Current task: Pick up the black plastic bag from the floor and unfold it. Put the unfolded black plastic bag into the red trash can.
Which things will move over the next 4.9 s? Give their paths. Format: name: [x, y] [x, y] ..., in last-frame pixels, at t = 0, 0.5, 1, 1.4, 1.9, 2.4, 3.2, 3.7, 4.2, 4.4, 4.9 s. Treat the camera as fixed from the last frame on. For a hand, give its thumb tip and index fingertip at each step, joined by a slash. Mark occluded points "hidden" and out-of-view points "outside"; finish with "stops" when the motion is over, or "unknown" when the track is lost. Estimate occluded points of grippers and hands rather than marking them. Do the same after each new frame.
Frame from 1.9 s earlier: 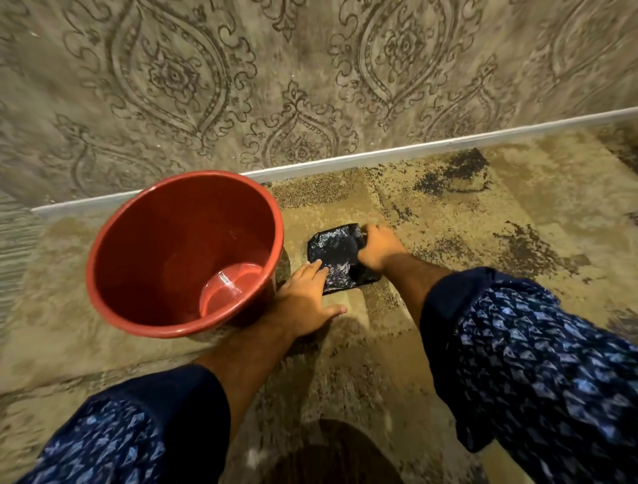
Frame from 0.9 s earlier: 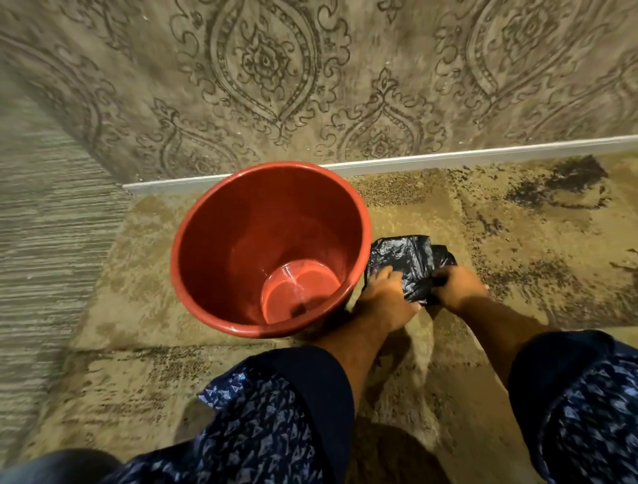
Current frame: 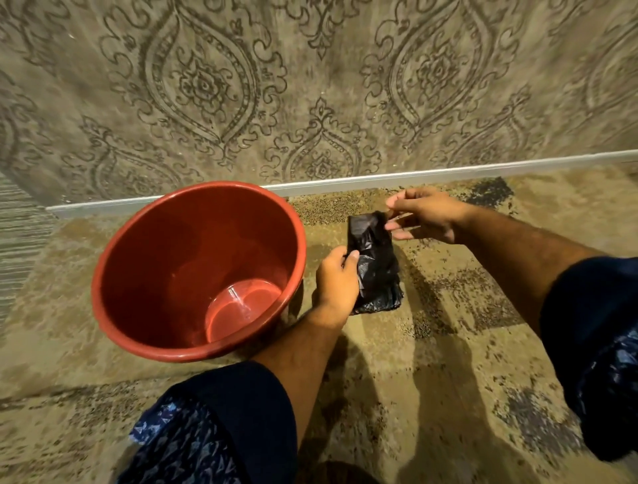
black plastic bag: [371, 254] [386, 237] [390, 234] [389, 249] [401, 244] [391, 165] [242, 50] [284, 31] outside outside [159, 166]
left hand: [354, 255]/[359, 263] [352, 246]/[358, 241] [377, 237]/[367, 236] [342, 246]/[349, 257] [335, 243]/[342, 246] [372, 105]/[377, 111] outside [197, 44]/[203, 37] outside unknown
right hand: [386, 210]/[386, 207] [426, 243]/[412, 241] [419, 226]/[408, 229] [452, 232]/[442, 232] [483, 222]/[486, 220] [439, 235]/[438, 232] [283, 42]/[263, 36] outside outside outside [265, 110]/[280, 98]

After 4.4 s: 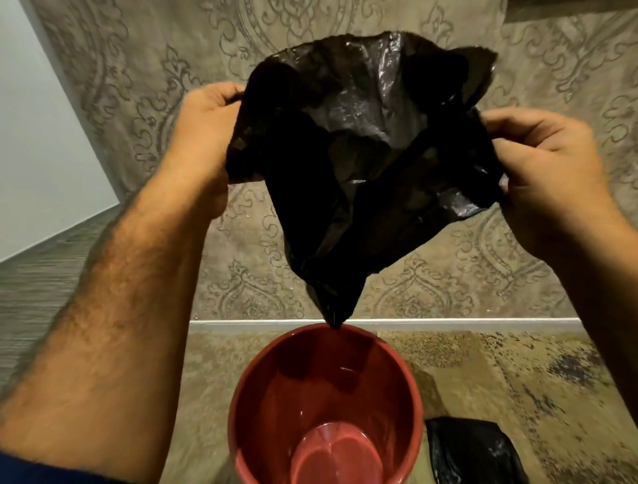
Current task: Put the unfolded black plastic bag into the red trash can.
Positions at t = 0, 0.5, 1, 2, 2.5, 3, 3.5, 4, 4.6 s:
black plastic bag: [357, 165] [328, 328] [331, 384] [311, 382] [325, 380] [333, 358] [347, 378] [335, 393] [324, 406]
left hand: [263, 99]/[285, 115] [277, 270]/[271, 273] [272, 325]/[263, 328] [258, 292]/[254, 307] [273, 292]/[268, 311] [252, 306]/[260, 295] [296, 337]/[273, 350] [258, 420]/[273, 362] [223, 464]/[224, 427]
right hand: [465, 150]/[460, 130] [397, 286]/[406, 276] [425, 320]/[417, 318] [331, 429]/[335, 433] [381, 366]/[374, 329] [416, 316]/[388, 317] [408, 385]/[381, 350] [443, 445]/[395, 337] outside/[399, 443]

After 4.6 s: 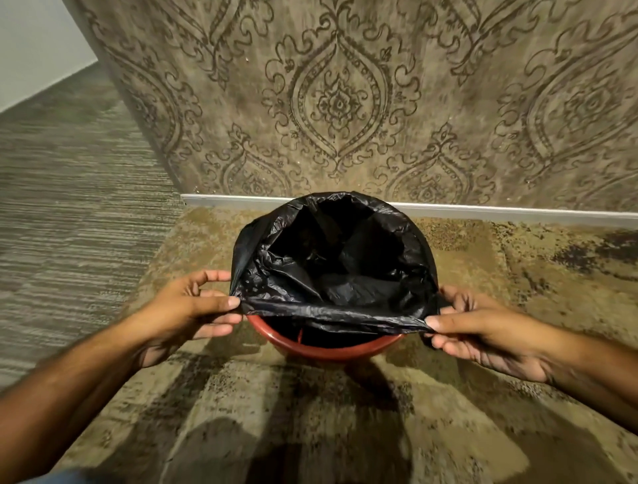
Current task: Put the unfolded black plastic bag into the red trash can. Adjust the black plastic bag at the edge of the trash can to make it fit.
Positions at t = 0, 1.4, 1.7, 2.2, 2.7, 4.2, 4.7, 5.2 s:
black plastic bag: [336, 264] [337, 274] [340, 276] [337, 273] [333, 276] stops
red plastic trash can: [327, 344] [327, 344] [327, 344] [327, 344] [327, 344] [331, 319] [328, 318] [329, 323]
left hand: [235, 306]/[234, 279] [261, 333]/[270, 325] [260, 330]/[268, 322] [241, 330]/[250, 324] [218, 277]/[232, 285] [236, 241]/[246, 257] [233, 267]/[234, 273] [241, 270]/[244, 264]
right hand: [425, 339]/[407, 300] [387, 354]/[392, 360] [383, 361]/[380, 363] [375, 354]/[365, 350] [419, 300]/[425, 320] [430, 255]/[424, 268] [403, 288]/[417, 280] [407, 292]/[412, 280]

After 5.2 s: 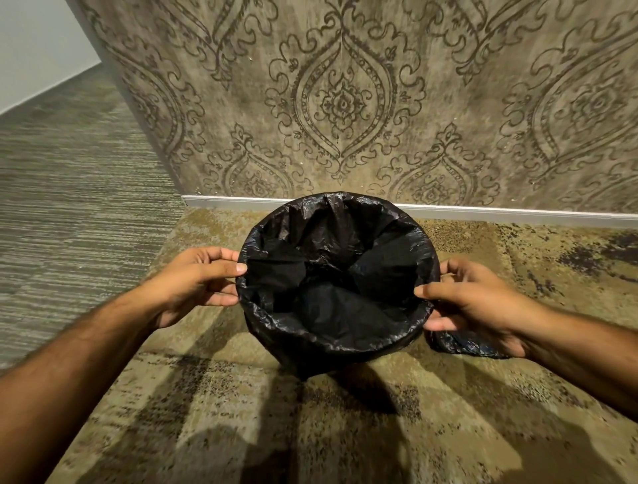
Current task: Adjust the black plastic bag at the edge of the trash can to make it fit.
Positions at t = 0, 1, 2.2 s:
black plastic bag: [338, 277] [284, 189] [279, 164]
red plastic trash can: [338, 324] [292, 250] [306, 238]
left hand: [245, 271]/[247, 264] [214, 199]/[221, 185] [329, 196]/[327, 182]
right hand: [416, 293]/[420, 280] [348, 194]/[350, 193] [405, 201]/[412, 202]

